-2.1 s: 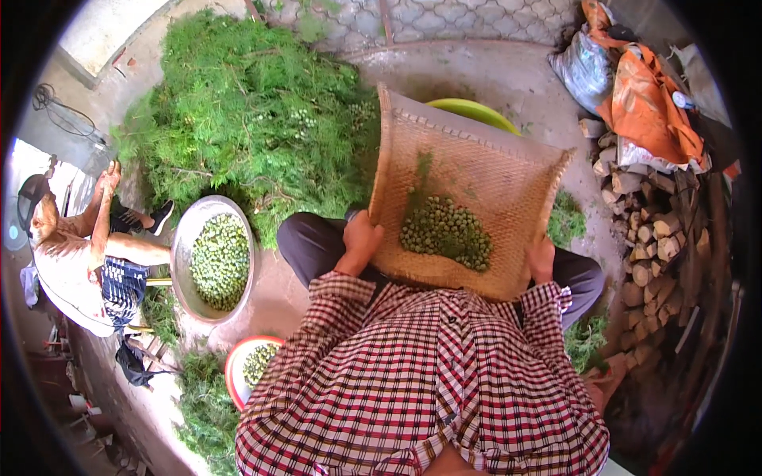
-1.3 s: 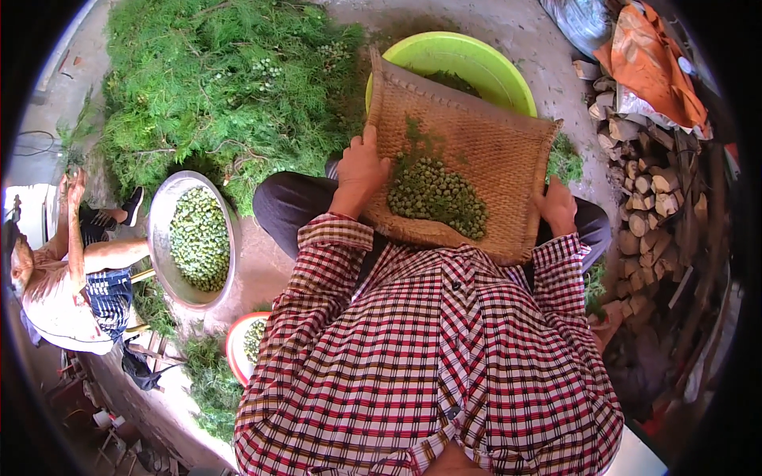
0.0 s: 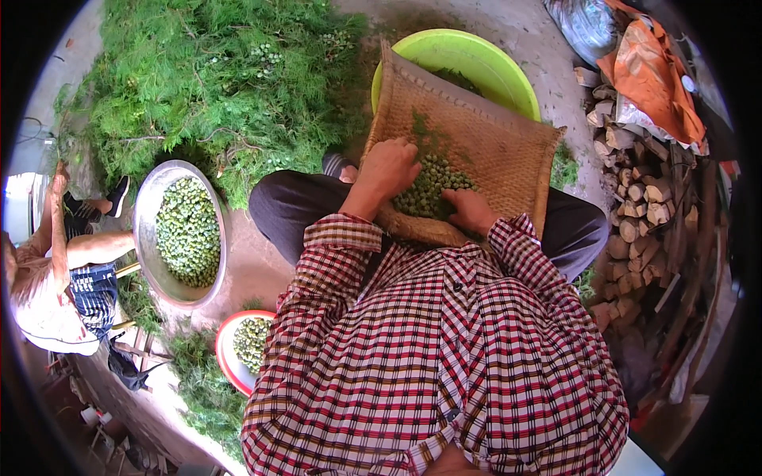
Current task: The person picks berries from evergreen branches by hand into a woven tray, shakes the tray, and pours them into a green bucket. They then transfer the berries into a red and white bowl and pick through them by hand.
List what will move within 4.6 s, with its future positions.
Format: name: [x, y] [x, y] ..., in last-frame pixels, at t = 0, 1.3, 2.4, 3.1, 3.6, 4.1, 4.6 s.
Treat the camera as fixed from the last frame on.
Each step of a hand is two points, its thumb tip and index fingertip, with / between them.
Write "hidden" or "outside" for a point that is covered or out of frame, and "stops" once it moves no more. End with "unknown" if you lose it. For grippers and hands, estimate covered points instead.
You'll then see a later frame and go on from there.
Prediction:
small evergreen sprig: hidden [434, 165] [572, 168] hidden hidden hidden hidden
left hand: [419, 164]/[409, 156] [425, 172]/[427, 168] [413, 192]/[417, 185] [430, 173]/[433, 166] [421, 191]/[417, 188] [426, 167]/[422, 165] [427, 163]/[423, 164]
right hand: [452, 213]/[450, 202] [441, 171]/[439, 162] [577, 175]/[570, 159] [453, 164]/[450, 155] [593, 189]/[599, 180] [465, 217]/[463, 209] [473, 203]/[476, 199]

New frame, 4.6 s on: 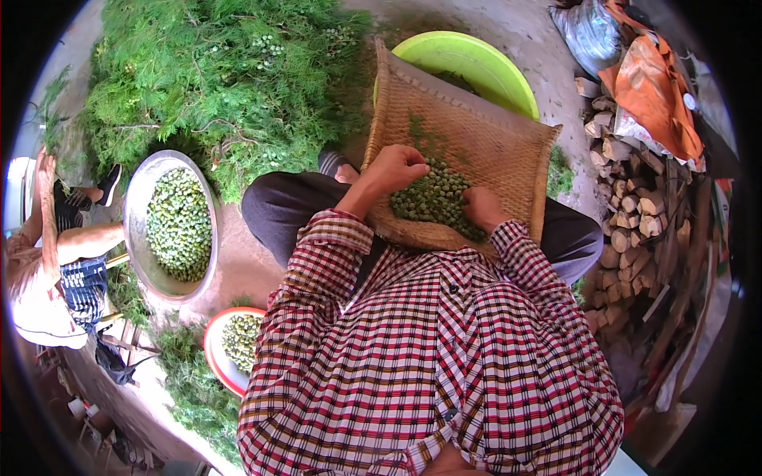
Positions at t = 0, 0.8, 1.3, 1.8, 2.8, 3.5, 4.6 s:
small evergreen sprig: hidden hidden hidden hidden hidden [441, 155] [437, 172]
left hand: [426, 167]/[422, 167] [426, 160]/[423, 160] [426, 154]/[423, 157] [399, 119]/[410, 126] [407, 124]/[417, 130] [431, 162]/[426, 161] [434, 165]/[433, 168]
right hand: [469, 207]/[471, 203] [427, 188]/[425, 181] [405, 210]/[409, 203] [432, 160]/[428, 146] [409, 170]/[407, 151] [439, 160]/[435, 153] [438, 180]/[430, 171]

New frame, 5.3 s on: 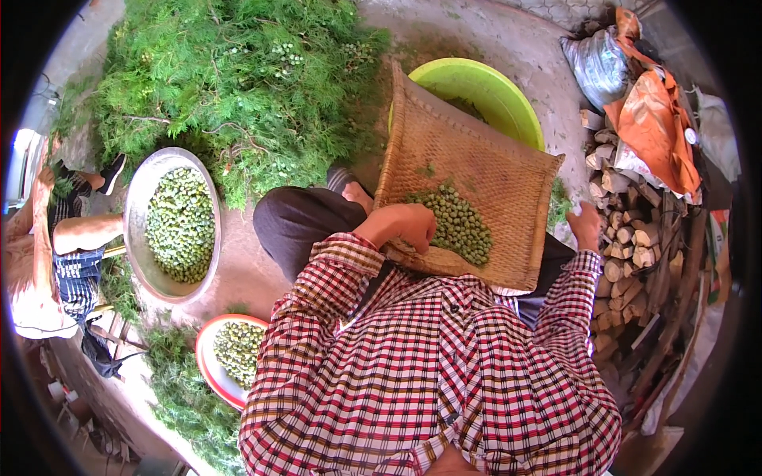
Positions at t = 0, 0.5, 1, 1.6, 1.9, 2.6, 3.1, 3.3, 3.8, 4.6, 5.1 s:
left hand: [421, 244]/[420, 241] [438, 181]/[435, 183] [437, 170]/[436, 177] [432, 167]/[432, 174] [433, 169]/[433, 176] [434, 170]/[434, 176] [427, 161]/[431, 169] [421, 152]/[428, 161] [425, 156]/[432, 165] [431, 201]/[429, 196] [423, 211]/[417, 208]
right hand: [565, 209]/[577, 199] [470, 185]/[474, 185] [452, 187]/[456, 185] [439, 221]/[438, 214] [421, 235]/[423, 229] [439, 212]/[442, 205] [440, 213]/[444, 208] [439, 184]/[444, 181] [427, 186]/[426, 181] [489, 179]/[488, 177] [526, 218]/[529, 211]

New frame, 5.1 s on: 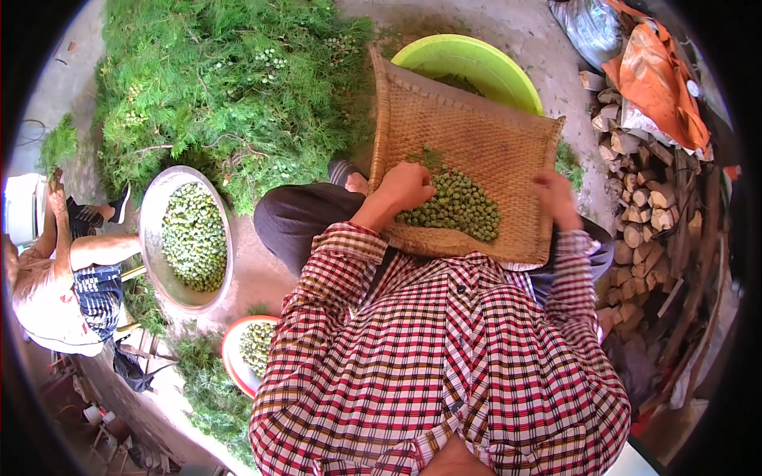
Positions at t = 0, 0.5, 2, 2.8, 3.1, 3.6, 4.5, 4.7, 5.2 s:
left hand: [424, 193]/[419, 191] [434, 180]/[427, 178] [419, 134]/[424, 141] [415, 138]/[422, 143] [415, 138]/[422, 145] [415, 137]/[422, 146] [437, 172]/[434, 161] [436, 174]/[433, 166] [431, 175]/[427, 169]
right hand: [533, 189]/[535, 181] [471, 205]/[479, 207] [570, 157]/[574, 154] [430, 180]/[421, 156] [414, 183]/[406, 156] [406, 180]/[399, 169] [442, 158]/[442, 156] [445, 154]/[446, 151] [436, 167]/[438, 165]

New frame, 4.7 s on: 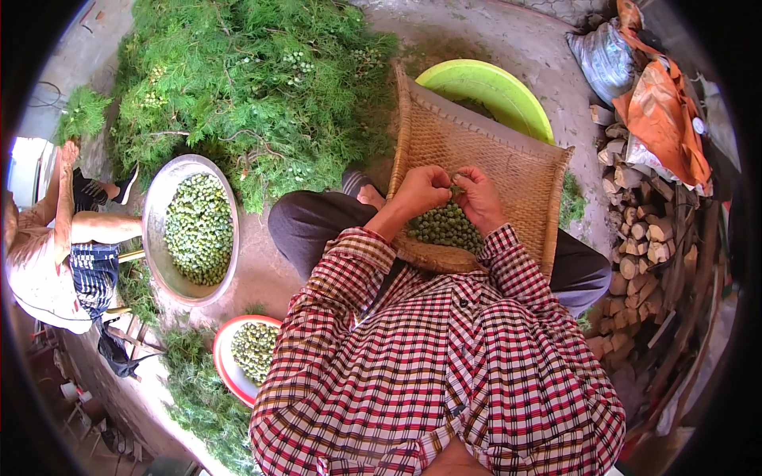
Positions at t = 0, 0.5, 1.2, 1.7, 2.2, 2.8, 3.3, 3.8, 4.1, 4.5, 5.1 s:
left hand: [448, 192]/[446, 184] [443, 192]/[440, 186] [435, 197]/[431, 198] [440, 182]/[435, 181] [442, 177]/[437, 178] [438, 168]/[437, 173] [440, 165]/[439, 172] [449, 184]/[448, 180] [438, 182]/[440, 180] [435, 186]/[441, 185] [430, 171]/[433, 169]
right hand: [458, 174]/[459, 172] [449, 185]/[451, 183] [586, 217]/[593, 212] [417, 223]/[416, 219] [440, 215]/[436, 213] [445, 206]/[448, 206] [421, 185]/[421, 183] [451, 178]/[455, 185] [454, 176]/[449, 179] [432, 200]/[423, 185] [445, 187]/[440, 181]

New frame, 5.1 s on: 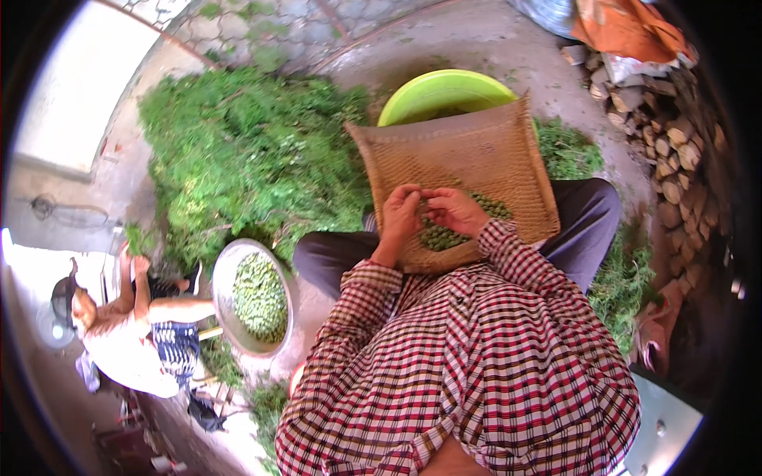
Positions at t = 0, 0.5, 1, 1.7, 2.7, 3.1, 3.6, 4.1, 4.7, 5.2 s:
woven bamboo tray: [456, 182] [456, 182] [456, 182] [456, 182] [456, 182] [456, 182] [456, 182] [456, 188] [460, 188] [444, 153]
left hand: [412, 193]/[414, 189] [406, 194]/[408, 191] [415, 179]/[422, 174] [362, 205]/[366, 199] [370, 203]/[372, 198] [377, 202]/[381, 196] [374, 195]/[379, 188] [412, 198]/[418, 194] [389, 205]/[382, 202] [386, 215]/[386, 203]
right hand: [430, 201]/[425, 197] [424, 204]/[425, 197] [424, 190]/[419, 189] [458, 203]/[462, 204] [425, 206]/[428, 199] [429, 201]/[427, 198] [518, 136]/[519, 133] [540, 171]/[542, 162] [558, 203]/[572, 191] [595, 180]/[579, 166]

